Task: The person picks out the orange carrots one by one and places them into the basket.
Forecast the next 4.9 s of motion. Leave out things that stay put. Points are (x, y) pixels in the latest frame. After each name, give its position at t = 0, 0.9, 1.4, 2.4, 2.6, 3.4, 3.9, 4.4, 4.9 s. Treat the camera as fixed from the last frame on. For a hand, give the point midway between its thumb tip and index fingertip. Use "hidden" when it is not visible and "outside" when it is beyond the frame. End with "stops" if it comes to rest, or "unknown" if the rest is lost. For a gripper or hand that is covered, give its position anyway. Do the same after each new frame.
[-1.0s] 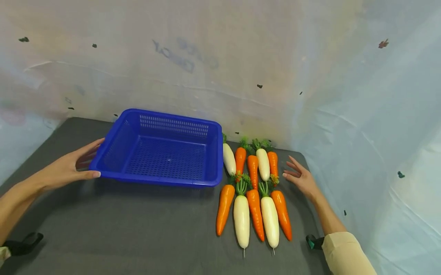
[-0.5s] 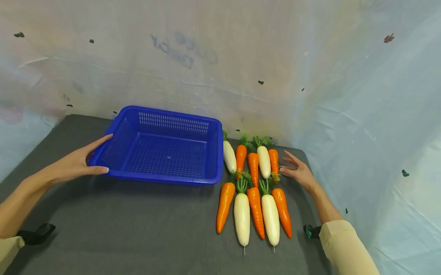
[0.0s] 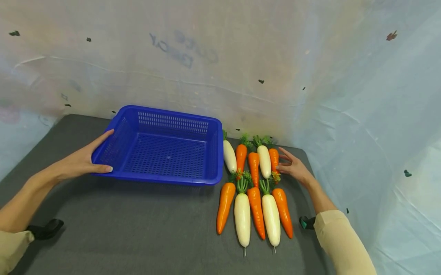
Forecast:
orange carrot: (274, 160) (274, 159) (277, 160) (273, 147) (265, 144) (236, 132) (220, 132) (202, 132) (189, 132)
right hand: (276, 158) (270, 157) (275, 154) (272, 140) (264, 136) (233, 123) (218, 122) (198, 123) (185, 122)

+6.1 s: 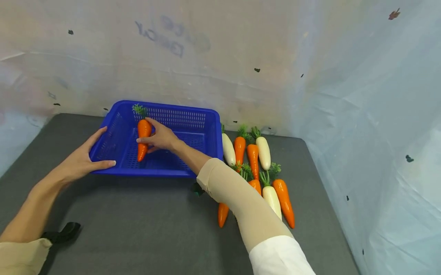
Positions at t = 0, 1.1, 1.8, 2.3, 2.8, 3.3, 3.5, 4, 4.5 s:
orange carrot: (143, 137) (129, 150) stops
right hand: (136, 129) (131, 136) (143, 131) (161, 129) (186, 135) (215, 143) (222, 147) (247, 160) (267, 173)

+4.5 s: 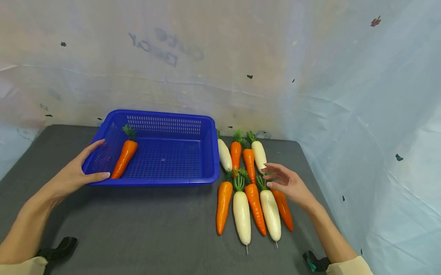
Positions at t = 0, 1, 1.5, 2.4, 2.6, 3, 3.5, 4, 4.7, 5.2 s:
orange carrot: (283, 206) (283, 206) (280, 202) (281, 192) (281, 187) (276, 178) (262, 164) (244, 151) (218, 142) (202, 139)
right hand: (264, 176) (278, 191) (273, 194) (276, 182) (277, 176) (272, 165) (258, 152) (237, 139) (211, 130) (194, 127)

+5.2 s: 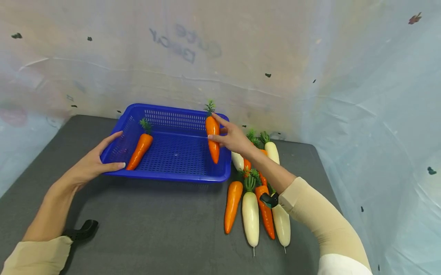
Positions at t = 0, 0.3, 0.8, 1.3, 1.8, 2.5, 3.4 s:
orange carrot: (214, 137) (203, 138) (190, 141) (177, 144) (170, 147) (161, 152) (158, 153)
right hand: (207, 125) (196, 125) (182, 129) (170, 133) (162, 138) (152, 144) (167, 131)

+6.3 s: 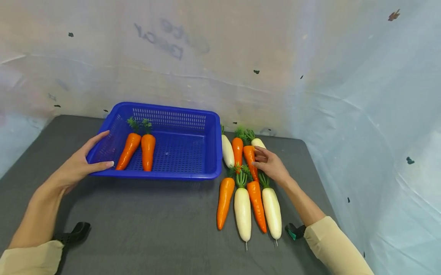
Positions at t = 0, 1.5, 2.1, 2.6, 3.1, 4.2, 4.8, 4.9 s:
orange carrot: (250, 161) (251, 148) (241, 138) (217, 136) (196, 135) (168, 147) (161, 151) (161, 152)
right hand: (251, 154) (246, 138) (236, 126) (210, 124) (190, 125) (160, 138) (153, 143) (152, 144)

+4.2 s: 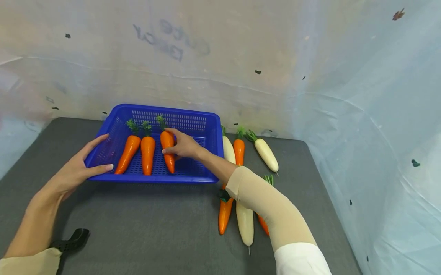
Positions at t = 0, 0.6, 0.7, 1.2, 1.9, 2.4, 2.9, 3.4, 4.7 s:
orange carrot: (168, 150) (161, 154) stops
right hand: (160, 140) (152, 146) (152, 147) (160, 135) (190, 123) (215, 126) (231, 136) (243, 147) (255, 191)

